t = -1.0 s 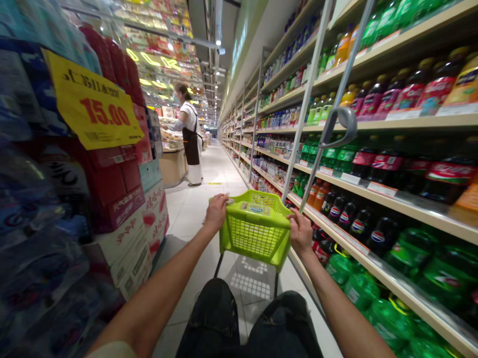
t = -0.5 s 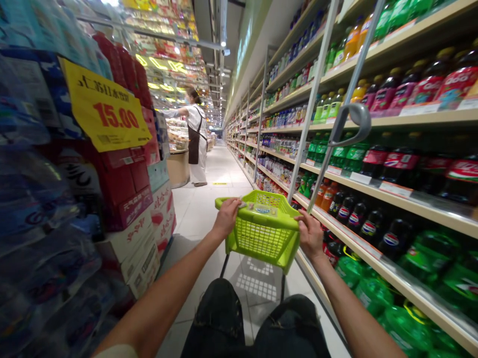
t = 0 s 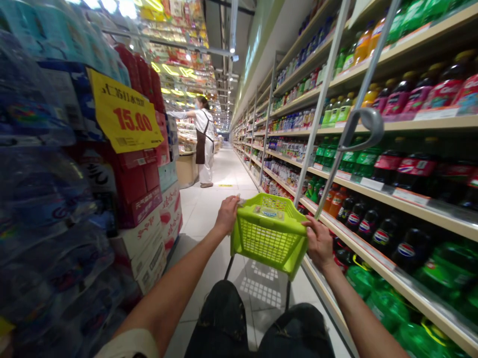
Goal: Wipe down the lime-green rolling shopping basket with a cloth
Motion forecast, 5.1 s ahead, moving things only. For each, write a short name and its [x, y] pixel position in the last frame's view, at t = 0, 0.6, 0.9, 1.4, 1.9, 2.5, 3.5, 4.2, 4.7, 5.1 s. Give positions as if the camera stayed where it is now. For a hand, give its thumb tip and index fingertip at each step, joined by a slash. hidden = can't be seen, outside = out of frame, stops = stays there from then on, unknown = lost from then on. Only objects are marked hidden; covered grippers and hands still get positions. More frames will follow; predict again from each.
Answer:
crumpled whitish cloth: [240, 202] [269, 210] [254, 206] [281, 213] [287, 211] [309, 207] [323, 222] [286, 221] [291, 219] [292, 220]
left hand: [239, 205]/[244, 200] [269, 216]/[276, 212] [255, 207]/[260, 205] [284, 219]/[290, 215] [279, 202]/[280, 193] [261, 210]/[262, 207] [263, 212]/[262, 206] [266, 215]/[264, 207] [266, 215]/[263, 208] [269, 218]/[264, 208]
right hand: [308, 228]/[305, 217] [307, 228]/[304, 216] [308, 229]/[304, 216] [308, 228]/[303, 216] [288, 220]/[289, 204] [308, 217]/[303, 203] [322, 229]/[317, 221] [292, 232]/[284, 222] [295, 232]/[287, 222] [298, 232]/[291, 220]

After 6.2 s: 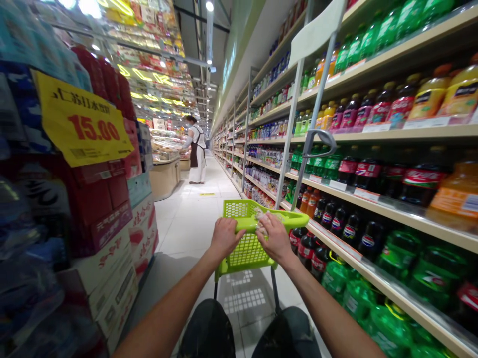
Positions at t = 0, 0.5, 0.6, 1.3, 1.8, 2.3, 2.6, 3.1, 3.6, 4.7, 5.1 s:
crumpled whitish cloth: [261, 224] [277, 216] [272, 216] [272, 217] [288, 212] [273, 215] [273, 220] [275, 225] [270, 223] [289, 252] [298, 249]
left hand: [244, 230]/[237, 229] [247, 231]/[241, 229] [248, 230]/[242, 229] [243, 232]/[239, 223] [243, 233]/[234, 229] [253, 234]/[243, 229] [248, 240]/[245, 222] [246, 237]/[247, 220] [257, 243]/[257, 226] [251, 255]/[255, 234] [248, 255]/[252, 234]
right hand: [262, 229]/[260, 217] [277, 222]/[272, 215] [273, 222]/[268, 215] [277, 224]/[271, 217] [285, 222]/[280, 215] [274, 218]/[269, 212] [274, 224]/[268, 218] [277, 229]/[273, 225] [267, 231]/[262, 226] [296, 262]/[287, 252] [299, 262]/[291, 249]

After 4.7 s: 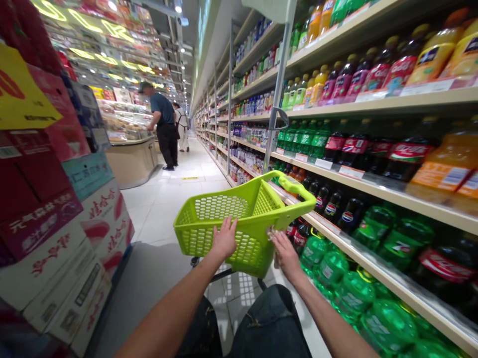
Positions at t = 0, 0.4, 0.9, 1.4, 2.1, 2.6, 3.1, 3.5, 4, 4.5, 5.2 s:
lime-green rolling shopping basket: [238, 226] [236, 225] [234, 226] [235, 227] [236, 226] [235, 227] [236, 223] [235, 222] [241, 220] [239, 219] [240, 215]
crumpled whitish cloth: [273, 236] [282, 231] [263, 227] [275, 216] [254, 221] [238, 229] [215, 225] [203, 224] [237, 223] [209, 231] [196, 224]
left hand: [232, 241]/[237, 219] [229, 243]/[234, 220] [228, 244]/[233, 220] [229, 246]/[233, 221] [232, 245]/[236, 222] [225, 245]/[227, 223] [219, 233]/[212, 210] [206, 218]/[207, 216] [233, 227]/[236, 218] [212, 235]/[210, 222] [186, 227]/[194, 220]
right hand: [280, 246]/[270, 236] [283, 245]/[275, 232] [272, 223]/[265, 213] [276, 211]/[273, 204] [260, 219]/[256, 213] [243, 224]/[238, 218] [216, 219]/[213, 216] [213, 214]/[210, 212] [243, 219]/[249, 223] [240, 218]/[246, 223] [243, 223]/[242, 219]

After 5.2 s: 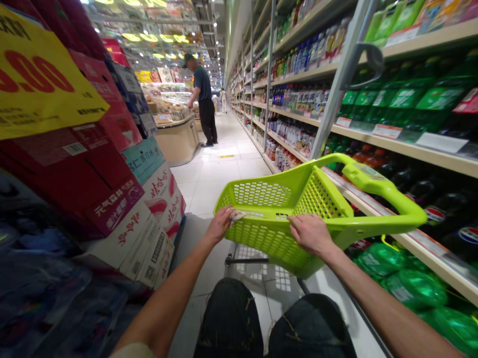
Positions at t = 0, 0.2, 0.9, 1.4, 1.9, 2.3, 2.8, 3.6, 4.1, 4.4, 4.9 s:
crumpled whitish cloth: [235, 216] [224, 213] [243, 218] [249, 218] [234, 214] [254, 217] [260, 214] [265, 212] [254, 213] [234, 211] [243, 209]
left hand: [226, 218]/[233, 211] [222, 217]/[227, 209] [236, 222]/[242, 216] [242, 225]/[249, 220] [230, 220]/[236, 213] [247, 225]/[255, 219] [253, 221]/[261, 216] [262, 219]/[269, 213] [251, 218]/[259, 213] [234, 216]/[239, 211] [241, 216]/[249, 211]
right hand: [290, 226]/[288, 219] [289, 226]/[287, 219] [293, 220]/[293, 221] [293, 220]/[292, 219] [291, 219]/[290, 216] [293, 217]/[290, 210] [311, 213]/[308, 208] [319, 213]/[316, 204] [323, 212]/[319, 202] stops

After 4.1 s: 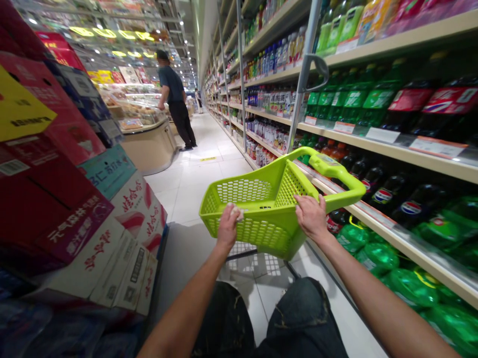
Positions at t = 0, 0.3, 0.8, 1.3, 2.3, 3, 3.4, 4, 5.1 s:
crumpled whitish cloth: [236, 214] [216, 214] [225, 212] [225, 212] [234, 211] [259, 209] [306, 197] [346, 182] [316, 211]
left hand: [233, 220]/[241, 213] [216, 220]/[221, 214] [224, 219]/[231, 212] [223, 219]/[229, 211] [233, 216]/[239, 207] [242, 224]/[243, 207] [246, 224]/[245, 207] stops
right hand: [297, 205]/[293, 196] [300, 205]/[296, 196] [300, 205]/[296, 195] [301, 206]/[296, 196] [302, 205]/[297, 196] [263, 212]/[259, 208] [313, 201]/[303, 194] [346, 188]/[338, 181] [322, 222]/[311, 210]

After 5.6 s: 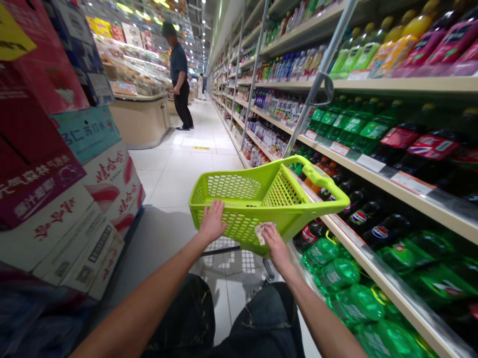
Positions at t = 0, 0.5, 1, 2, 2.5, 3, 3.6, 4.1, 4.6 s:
crumpled whitish cloth: [263, 233] [204, 213] [212, 234] [238, 237] [244, 229] [250, 219] [261, 225] [263, 230] [293, 203]
left hand: [223, 223]/[226, 204] [190, 217]/[200, 205] [189, 218]/[201, 207] [210, 223]/[221, 205] [217, 222]/[229, 206] [228, 223]/[239, 206] [236, 225]/[248, 208] [239, 227]/[253, 210] [240, 224]/[252, 208]
right hand: [272, 236]/[262, 228] [203, 228]/[196, 224] [214, 238]/[208, 235] [243, 239]/[235, 234] [251, 235]/[243, 228] [258, 231]/[249, 222] [268, 234]/[260, 225] [272, 237]/[263, 228] [300, 210]/[294, 201]

